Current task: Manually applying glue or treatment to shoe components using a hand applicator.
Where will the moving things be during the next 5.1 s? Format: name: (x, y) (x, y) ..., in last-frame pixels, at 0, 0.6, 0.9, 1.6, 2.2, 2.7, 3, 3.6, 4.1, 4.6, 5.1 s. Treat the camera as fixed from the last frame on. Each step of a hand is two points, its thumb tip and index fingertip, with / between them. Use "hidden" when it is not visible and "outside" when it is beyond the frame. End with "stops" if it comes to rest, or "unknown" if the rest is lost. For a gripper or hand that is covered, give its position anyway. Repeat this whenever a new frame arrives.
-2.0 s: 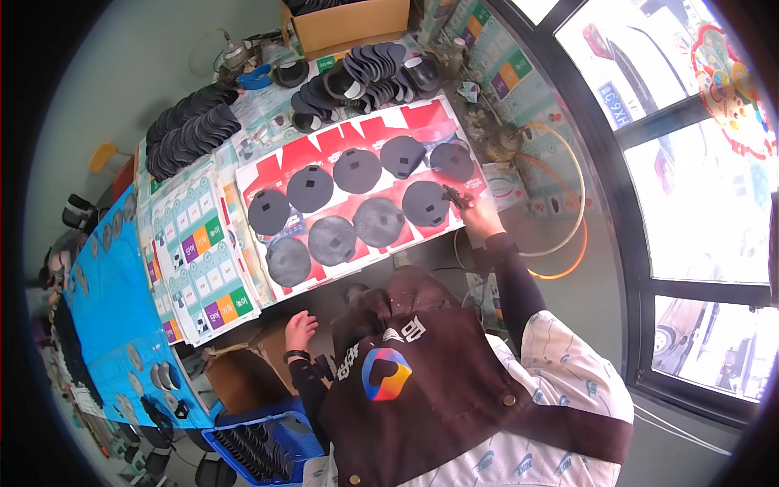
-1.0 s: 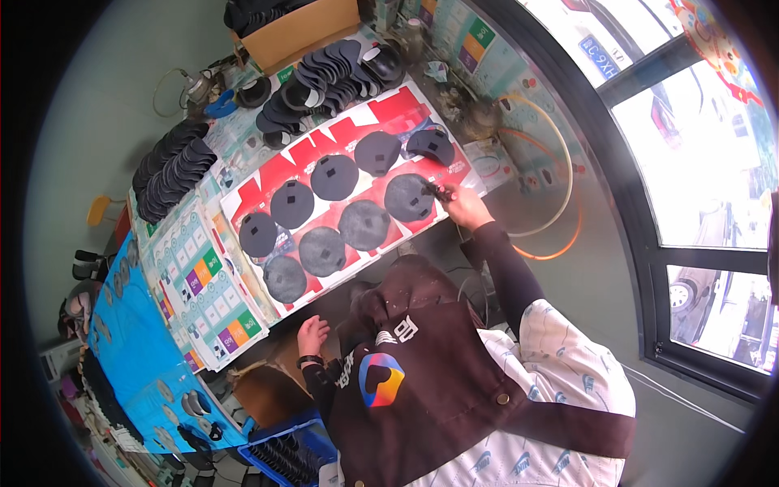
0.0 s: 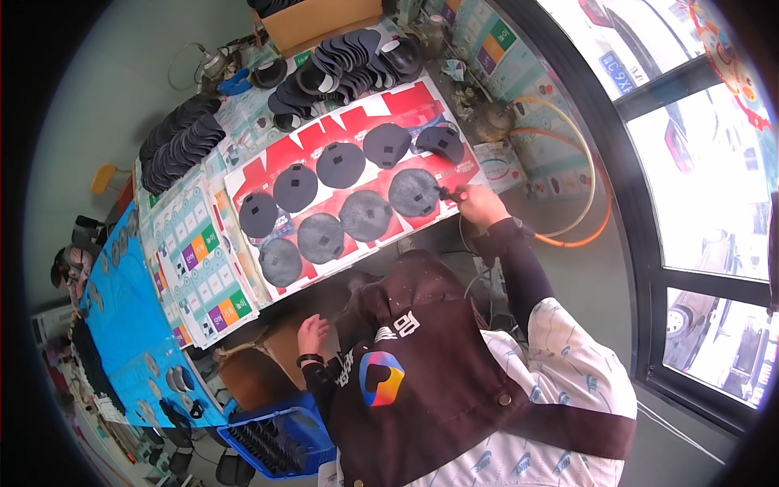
black glue spray gun: (452, 195) (467, 141) (459, 143) (476, 143) (471, 146) (476, 143) (467, 146) (423, 136) (406, 141) (413, 146) (415, 143)
left hand: (316, 317)/(319, 315) (326, 305)/(328, 304) (334, 307)/(335, 305) (334, 295)/(336, 295) (335, 296)/(337, 296) (333, 299)/(334, 299) (332, 298)/(334, 298) (332, 321)/(333, 320) (324, 323)/(326, 322) (311, 317)/(315, 317) (309, 320)/(312, 320)
right hand: (459, 194)/(458, 195) (473, 150)/(471, 147) (466, 147)/(465, 145) (482, 151)/(479, 147) (475, 154)/(472, 150) (484, 150)/(481, 143) (469, 156)/(468, 156) (432, 145)/(427, 142) (415, 145)/(410, 144) (418, 155)/(415, 151) (423, 145)/(420, 141)

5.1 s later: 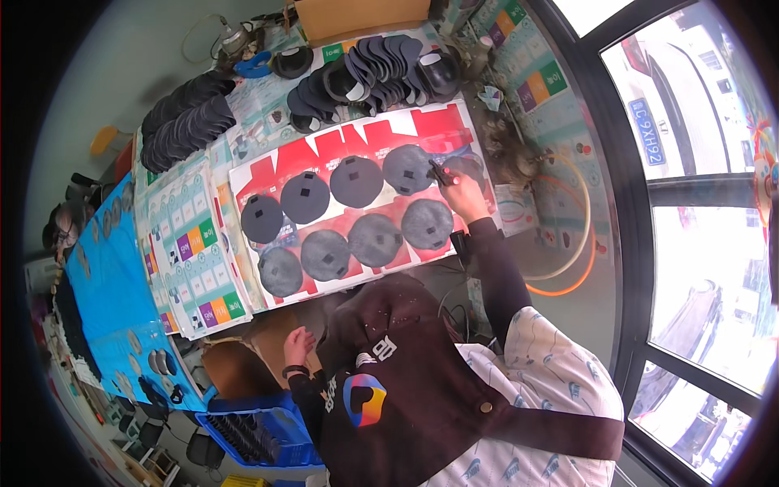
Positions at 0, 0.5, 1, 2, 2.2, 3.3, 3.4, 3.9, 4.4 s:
black glue spray gun: (441, 175) (429, 172) (442, 183) (379, 176) (378, 172) (378, 188) (382, 184) (390, 191) (356, 202)
left hand: (302, 329)/(305, 327) (303, 332)/(306, 330) (304, 328)/(307, 327) (301, 335)/(304, 332) (303, 340)/(306, 338) (304, 337)/(307, 336) (304, 339)/(308, 336) (304, 341)/(308, 339) (282, 333)/(286, 331)
right hand: (449, 181)/(446, 173) (433, 184)/(430, 177) (444, 191)/(441, 185) (383, 182)/(382, 170) (380, 183)/(378, 172) (382, 197)/(380, 181) (380, 193)/(380, 179) (396, 195)/(392, 186) (355, 225)/(353, 217)

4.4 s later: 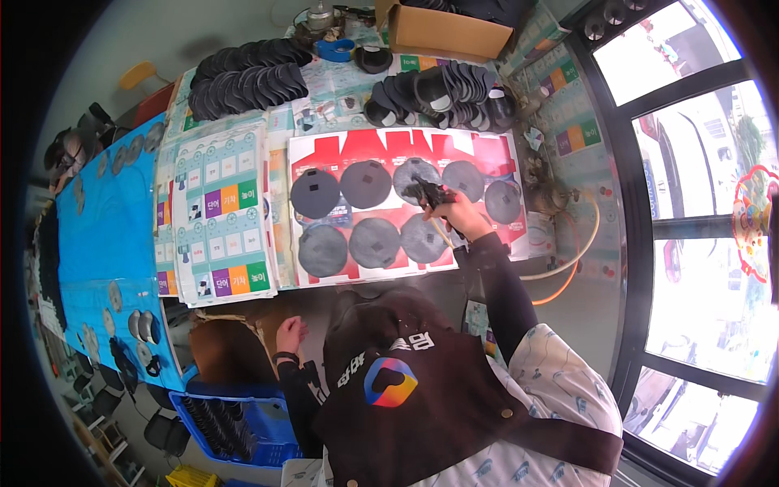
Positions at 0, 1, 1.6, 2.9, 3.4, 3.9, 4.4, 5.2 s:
black glue spray gun: (435, 195) (392, 180) (388, 192) (355, 188) (324, 184) (325, 180) (336, 192) (316, 204)
left hand: (298, 320)/(300, 319) (285, 326)/(288, 324) (291, 328)/(294, 326) (291, 331)/(293, 329) (296, 350)/(299, 346) (294, 352)/(297, 349) (287, 345)/(290, 342) (284, 345)/(288, 342)
right hand: (431, 214)/(427, 208) (401, 178)/(402, 173) (398, 196)/(396, 190) (366, 203)/(367, 197) (341, 189)/(336, 178) (344, 181)/(342, 175) (354, 193)/(350, 183) (339, 200)/(333, 193)

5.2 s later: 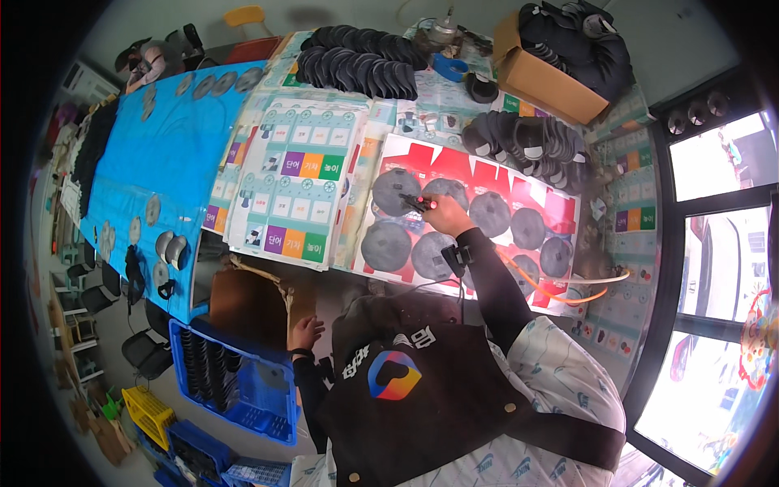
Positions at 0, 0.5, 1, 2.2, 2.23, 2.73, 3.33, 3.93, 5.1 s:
black glue spray gun: (417, 203) (431, 205) (506, 231) (575, 297) (571, 292) (575, 303) stops
left hand: (313, 317)/(317, 315) (317, 314)/(320, 313) (333, 303)/(337, 305) (363, 308)/(363, 305) (357, 306)/(356, 302) (368, 237)/(369, 222) (374, 229)/(373, 227) (379, 230)/(379, 226) (389, 233)/(386, 228)
right hand: (428, 206)/(424, 198) (436, 214)/(432, 204) (502, 238)/(503, 227) (566, 299)/(579, 302) (563, 295)/(577, 298) (486, 278)/(488, 268) (445, 246)/(443, 237) (442, 238)/(438, 232) (445, 229)/(443, 223)

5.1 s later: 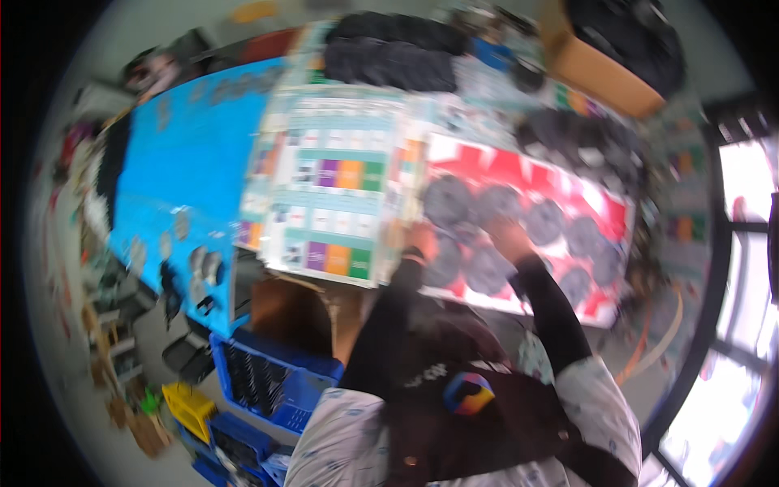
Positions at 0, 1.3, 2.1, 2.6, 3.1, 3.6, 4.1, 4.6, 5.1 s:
dark round fabric piece: (441, 261) (453, 272) (328, 117) (332, 133) stops
dark round fabric piece: (488, 270) (493, 278) (391, 129) (392, 140) stops
dark round fabric piece: (447, 201) (447, 201) (447, 201) (447, 201) (447, 201) (447, 201) (447, 201) (447, 201) (467, 212)
dark round fabric piece: (498, 207) (498, 207) (498, 207) (498, 207) (498, 207) (498, 207) (498, 207) (498, 207) (511, 223)
left hand: (452, 243)/(449, 238) (438, 262)/(434, 258) (310, 131)/(310, 120) (318, 149)/(315, 145) (315, 149)/(313, 146) (414, 194)/(414, 178) (453, 189)/(457, 174) (459, 194)/(462, 180) (456, 192)/(451, 188)
right hand: (511, 245)/(509, 238) (494, 262)/(497, 256) (418, 137)/(420, 138) (415, 149)/(419, 145) (408, 147)/(419, 136) (533, 218)/(538, 208) (521, 213)/(525, 195) (525, 200)/(526, 198) (519, 214)/(526, 217)

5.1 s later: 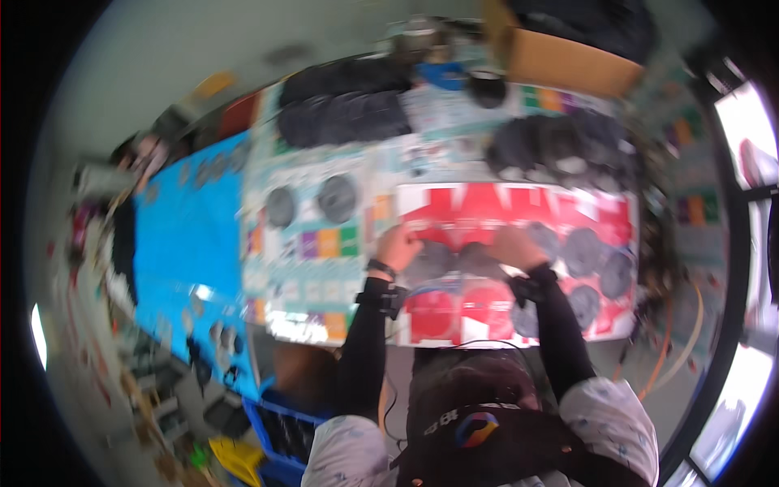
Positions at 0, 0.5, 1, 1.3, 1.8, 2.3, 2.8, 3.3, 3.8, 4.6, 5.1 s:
dark round fabric piece: (428, 262) (287, 256) (284, 251) stops
dark round fabric piece: (480, 259) (355, 256) (346, 249) (350, 250) (340, 251) stops
dark round fabric piece: (525, 317) (525, 317) (525, 317) (525, 317) (525, 317) (525, 317) (525, 317) (528, 311) (529, 315) (291, 302) (289, 297)
dark round fabric piece: (583, 307) (583, 307) (583, 307) (583, 307) (583, 307) (583, 307) (583, 307) (575, 308) (566, 309) (335, 317) (341, 305)
left hand: (413, 242)/(407, 239) (272, 265)/(270, 257) (269, 255)/(269, 253) (279, 253)/(278, 251) (358, 271)/(351, 260) (511, 310)/(508, 289) (506, 309)/(503, 297) (500, 300)/(495, 300) (514, 315)/(507, 313) (280, 310)/(276, 306) (280, 304)/(281, 301)
right hand: (486, 246)/(496, 246) (368, 252)/(371, 242) (369, 248)/(366, 241) (370, 249)/(370, 241) (481, 311)/(481, 303) (609, 337)/(610, 333) (595, 301)/(598, 291) (595, 296)/(595, 291) (587, 301)/(590, 303) (358, 314)/(361, 307) (369, 299)/(365, 293)

